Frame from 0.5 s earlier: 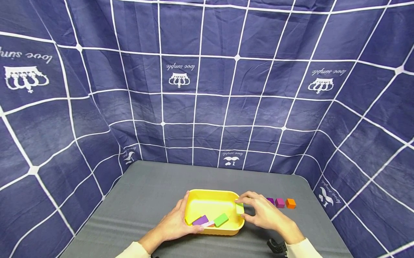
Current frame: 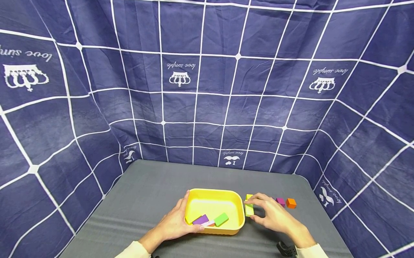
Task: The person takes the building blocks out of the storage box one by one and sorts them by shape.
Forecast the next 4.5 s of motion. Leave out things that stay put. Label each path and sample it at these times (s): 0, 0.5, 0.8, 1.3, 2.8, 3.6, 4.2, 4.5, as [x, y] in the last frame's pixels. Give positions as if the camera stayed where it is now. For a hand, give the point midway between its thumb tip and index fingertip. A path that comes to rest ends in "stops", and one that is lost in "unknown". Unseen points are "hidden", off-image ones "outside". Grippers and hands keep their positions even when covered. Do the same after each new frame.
pale yellow-green rectangular block: [249, 209] [251, 217] [252, 219] stops
pink rectangular block: [209, 224] [209, 224] [209, 224] [209, 224] [209, 224] [206, 220] [206, 213] [207, 211]
right hand: [247, 214] [250, 222] [249, 224] [249, 225] [207, 221] [200, 223] [202, 215] [203, 213]

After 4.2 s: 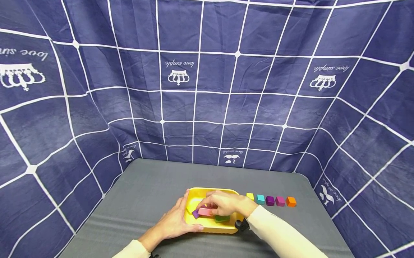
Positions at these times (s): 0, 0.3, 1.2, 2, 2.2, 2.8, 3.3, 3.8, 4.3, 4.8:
pink rectangular block: [206, 212] [206, 211] [212, 207] [217, 205] [219, 205] [229, 204] [239, 206] [247, 209] [255, 212] [262, 216]
right hand: [201, 215] [202, 213] [206, 213] [212, 210] [213, 209] [224, 208] [233, 210] [242, 212] [250, 216] [257, 220]

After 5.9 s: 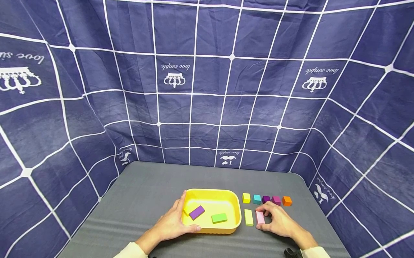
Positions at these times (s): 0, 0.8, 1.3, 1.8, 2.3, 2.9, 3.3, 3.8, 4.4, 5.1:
green rectangular block: [219, 218] [219, 218] [219, 218] [219, 218] [219, 218] [217, 218] [216, 217] [214, 211] [218, 205] [229, 207]
right hand: [255, 223] [250, 214] [233, 206] [216, 211] [209, 222] [213, 226] [211, 224] [209, 217] [213, 211] [225, 212]

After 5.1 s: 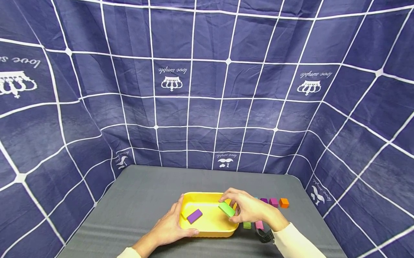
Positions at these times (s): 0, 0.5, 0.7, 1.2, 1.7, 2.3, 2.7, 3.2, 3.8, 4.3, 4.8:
green rectangular block: [227, 209] [237, 210] [242, 209] [254, 211] [266, 214] [270, 218] stops
right hand: [223, 214] [233, 215] [237, 214] [249, 215] [262, 219] [266, 223] [265, 227] [265, 227] [263, 225] [257, 215] [237, 210]

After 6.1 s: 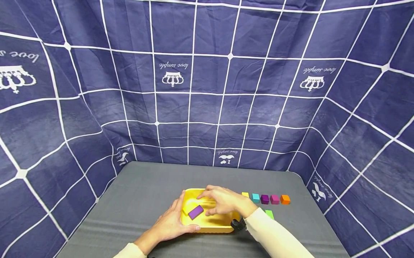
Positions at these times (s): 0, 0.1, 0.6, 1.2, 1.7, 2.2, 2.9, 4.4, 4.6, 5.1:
purple rectangular block: [196, 212] [196, 212] [196, 213] [199, 213] [202, 212] [203, 212] [204, 208] [226, 205] [231, 204] [244, 207]
right hand: [198, 210] [196, 212] [193, 219] [196, 216] [198, 217] [198, 220] [200, 214] [223, 209] [228, 208] [241, 210]

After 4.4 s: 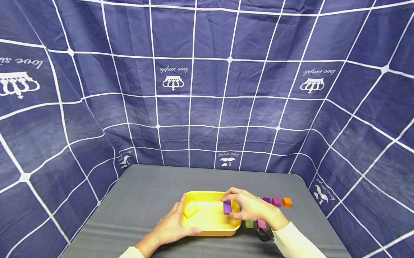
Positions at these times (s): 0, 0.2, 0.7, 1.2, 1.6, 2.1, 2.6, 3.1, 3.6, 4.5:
purple rectangular block: [227, 207] [232, 207] [245, 209] [257, 212] [264, 212] [274, 214] [282, 220] [283, 222] [282, 222] hidden
right hand: [223, 211] [229, 210] [242, 213] [254, 216] [263, 219] [274, 220] [282, 225] [282, 228] [282, 225] [247, 213]

